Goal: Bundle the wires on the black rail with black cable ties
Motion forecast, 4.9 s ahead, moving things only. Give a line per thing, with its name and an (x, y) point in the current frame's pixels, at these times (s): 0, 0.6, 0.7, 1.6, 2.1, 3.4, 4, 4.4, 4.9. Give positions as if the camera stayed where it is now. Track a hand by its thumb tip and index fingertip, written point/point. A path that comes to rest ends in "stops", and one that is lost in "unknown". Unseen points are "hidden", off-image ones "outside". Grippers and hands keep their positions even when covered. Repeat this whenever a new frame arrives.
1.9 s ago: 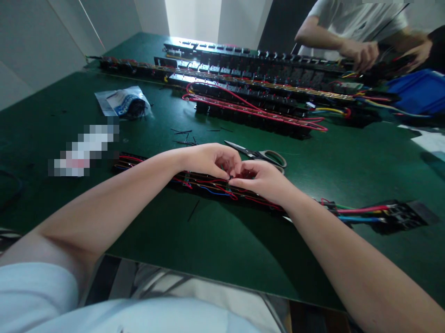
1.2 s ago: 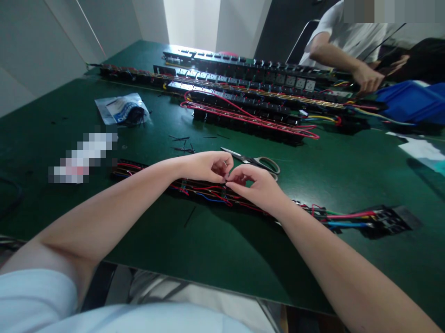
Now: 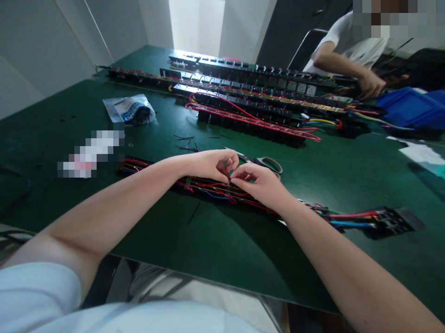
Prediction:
left hand: (228, 183)/(233, 170) (230, 182)/(233, 170) (231, 182)/(234, 170) (231, 180)/(234, 173) (231, 181)/(235, 174) (229, 175)/(228, 176) (229, 174)/(227, 175) (229, 172)/(228, 173) (232, 174)/(230, 174)

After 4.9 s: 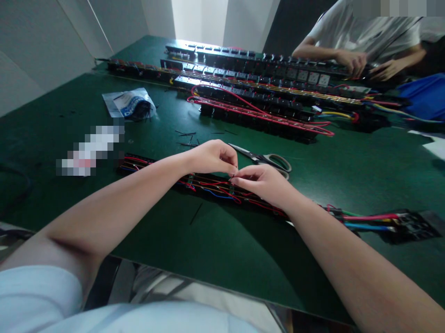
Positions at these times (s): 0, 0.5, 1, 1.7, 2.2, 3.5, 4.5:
left hand: (236, 174)/(234, 173) (235, 173)/(234, 173) (234, 170)/(232, 171) (238, 177)/(230, 178) (229, 179)/(227, 181) (236, 173)/(230, 174) (239, 163)/(234, 165)

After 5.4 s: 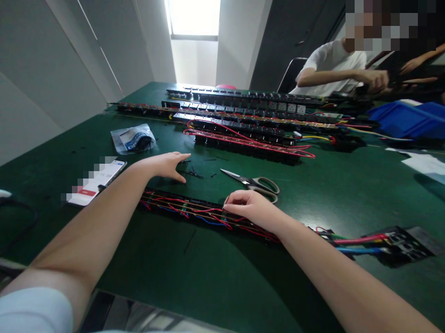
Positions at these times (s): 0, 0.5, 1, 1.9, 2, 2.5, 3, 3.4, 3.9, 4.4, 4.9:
bunch of black cable tie offcuts: (191, 171) (194, 171) (199, 177) (205, 184) (207, 184) (202, 187) (209, 185) (211, 171) (209, 158) (209, 158) (213, 161)
left hand: (186, 181)/(191, 154) (188, 171)/(194, 166) (193, 177)/(195, 179) (197, 182)/(198, 183) (197, 183)/(197, 185) (195, 176)/(197, 178) (203, 186)/(206, 185) (209, 176)/(209, 169) (213, 195)/(213, 188) (208, 189)/(208, 185) (206, 165)/(206, 164)

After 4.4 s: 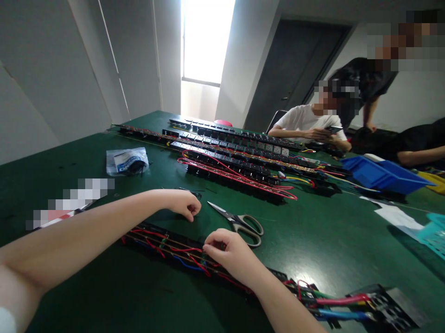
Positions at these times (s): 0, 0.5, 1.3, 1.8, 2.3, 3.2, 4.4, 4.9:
plastic bag of cable ties: (127, 162) (127, 162) (127, 162) (127, 162) (127, 162) (133, 158) hidden (161, 177)
bunch of black cable tie offcuts: (195, 193) (198, 194) (196, 191) (196, 191) (206, 191) stops
left hand: (190, 221)/(191, 216) (192, 195)/(192, 193) (169, 191)/(179, 186) (179, 195)/(181, 192) (197, 191)/(198, 191) (138, 160)/(138, 157) unknown

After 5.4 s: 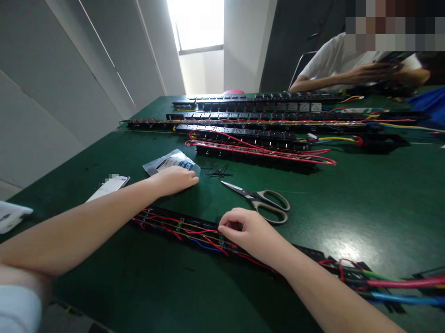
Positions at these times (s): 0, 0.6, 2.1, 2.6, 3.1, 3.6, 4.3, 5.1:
left hand: (187, 180)/(191, 183) (196, 199)/(213, 194) (206, 201)/(208, 201) (213, 219)/(214, 222) (220, 222)/(215, 226) (217, 221)/(217, 225) (217, 220)/(216, 224) (215, 214)/(218, 215)

